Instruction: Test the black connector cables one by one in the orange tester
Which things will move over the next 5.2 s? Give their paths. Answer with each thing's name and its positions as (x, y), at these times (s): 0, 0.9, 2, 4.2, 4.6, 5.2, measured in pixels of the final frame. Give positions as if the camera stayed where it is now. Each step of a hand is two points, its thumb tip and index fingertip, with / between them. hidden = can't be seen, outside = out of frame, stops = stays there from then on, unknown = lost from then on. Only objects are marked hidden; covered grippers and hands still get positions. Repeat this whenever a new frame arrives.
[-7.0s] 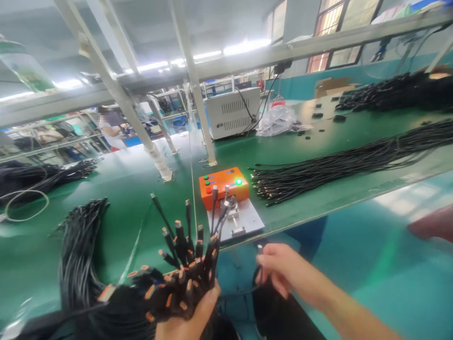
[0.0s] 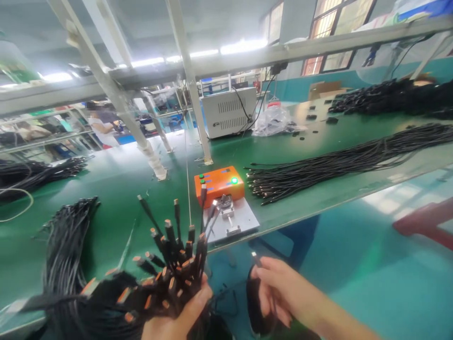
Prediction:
bundle of black connector cables: hidden (156, 261) (176, 252) hidden hidden (192, 262)
black connector cable: hidden hidden (232, 262) (236, 240) (242, 254) hidden
right hand: (255, 267)/(254, 278) outside/(220, 293) (218, 273)/(217, 276) (232, 236)/(230, 244) (241, 260)/(243, 270) (220, 269)/(220, 272)

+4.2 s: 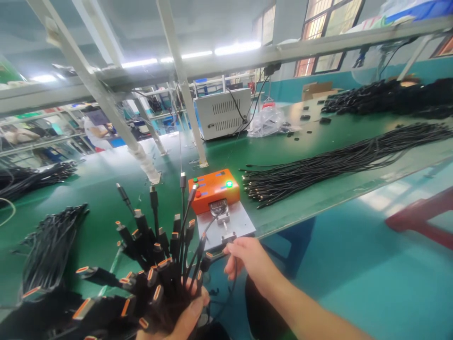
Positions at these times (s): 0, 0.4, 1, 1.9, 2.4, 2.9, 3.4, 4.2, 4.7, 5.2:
bundle of black connector cables: hidden hidden (183, 277) (171, 281) (164, 283) (169, 278) (173, 272) (163, 285) (163, 281) hidden
black connector cable: (231, 248) (238, 263) hidden hidden hidden hidden hidden hidden hidden hidden
black connector cable: hidden hidden (216, 271) (235, 249) (233, 248) (231, 247) hidden hidden hidden hidden
black connector cable: hidden hidden hidden hidden hidden hidden hidden (232, 247) (232, 247) (235, 256)
right hand: (228, 244)/(226, 253) (237, 269)/(239, 280) (213, 285)/(213, 288) (234, 250)/(230, 262) (231, 243)/(228, 255) (228, 240)/(226, 252) (243, 267)/(250, 276) (233, 251)/(229, 260) (231, 246)/(228, 256) (236, 259)/(235, 272)

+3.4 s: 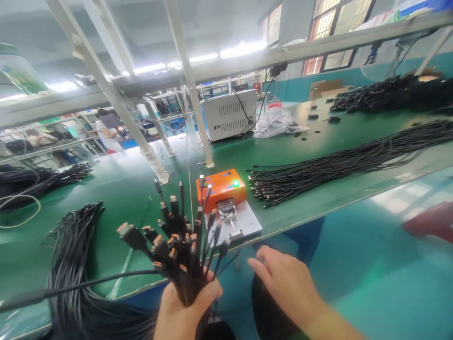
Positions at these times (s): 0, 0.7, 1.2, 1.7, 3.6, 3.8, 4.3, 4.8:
bundle of black connector cables: (184, 264) (175, 276) (174, 272) hidden hidden (182, 266) (197, 260) (167, 260)
black connector cable: hidden (239, 243) (238, 244) (241, 253) hidden hidden hidden hidden
black connector cable: hidden hidden hidden hidden (238, 244) (247, 260) hidden hidden
right hand: (249, 263)/(256, 272) (239, 247)/(235, 256) (237, 243)/(235, 252) (242, 255)/(241, 268) (237, 245)/(234, 254) (249, 264)/(253, 277) (212, 287)/(205, 273) (246, 256)/(239, 240)

